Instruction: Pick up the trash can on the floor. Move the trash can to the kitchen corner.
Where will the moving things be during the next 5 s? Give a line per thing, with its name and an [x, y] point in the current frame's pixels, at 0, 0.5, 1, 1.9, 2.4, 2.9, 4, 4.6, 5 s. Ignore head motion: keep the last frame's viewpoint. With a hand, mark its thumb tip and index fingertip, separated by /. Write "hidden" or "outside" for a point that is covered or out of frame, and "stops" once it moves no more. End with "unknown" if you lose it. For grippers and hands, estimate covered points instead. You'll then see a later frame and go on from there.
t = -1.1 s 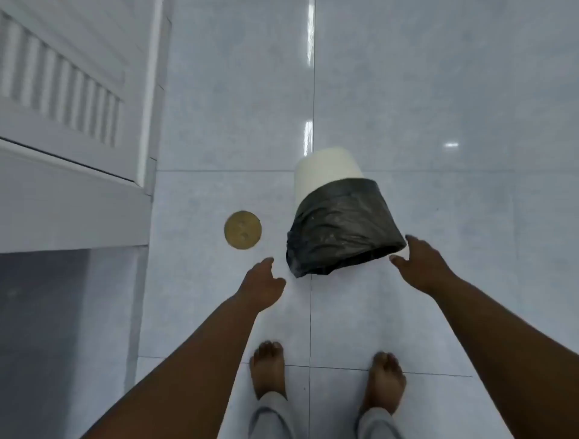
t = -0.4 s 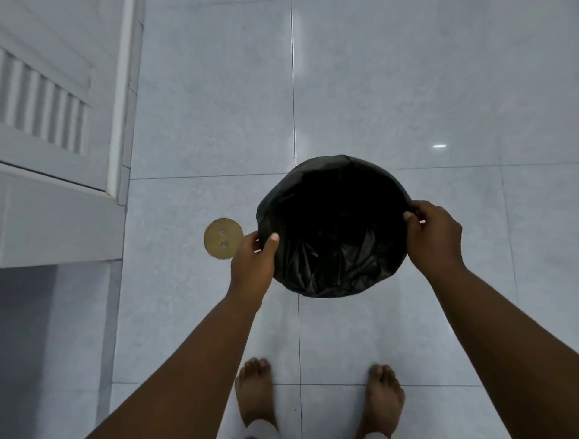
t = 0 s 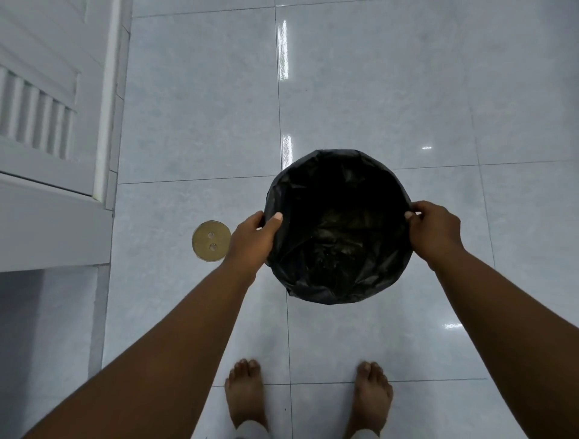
white trash can with black liner: [338, 226] [344, 234] hidden hidden hidden hidden hidden hidden outside
left hand: [277, 211]/[278, 215] [284, 223]/[284, 216] unknown
right hand: [413, 211]/[406, 210] [411, 221]/[397, 224] unknown

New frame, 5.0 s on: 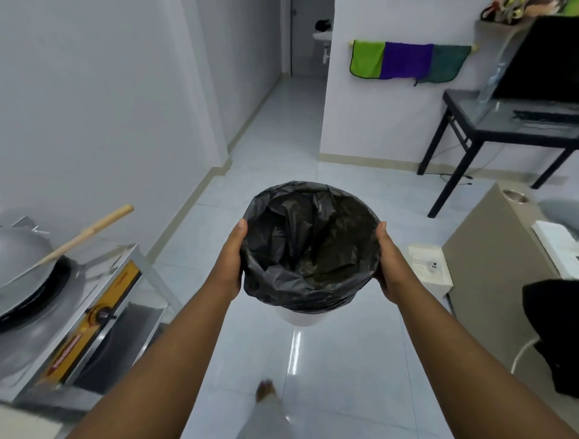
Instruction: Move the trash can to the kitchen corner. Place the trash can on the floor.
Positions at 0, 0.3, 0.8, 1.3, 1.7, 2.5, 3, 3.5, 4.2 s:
white trash can with black liner: [309, 250] [297, 179] [266, 129] [213, 133] [187, 160] [205, 241] [208, 247] [198, 247] [161, 239]
left hand: [249, 218]/[269, 217] [251, 151]/[265, 154] [233, 111]/[239, 115] [188, 119]/[184, 133] [159, 151]/[159, 165] [185, 246]/[190, 248] [187, 261]/[195, 272] [191, 261]/[203, 259] [154, 252]/[165, 256]
right hand: [380, 218]/[358, 221] [344, 152]/[333, 162] [295, 103]/[288, 117] [227, 105]/[221, 120] [195, 134]/[193, 147] [205, 223]/[207, 229] [213, 223]/[217, 231] [212, 224]/[213, 237] [179, 220]/[182, 231]

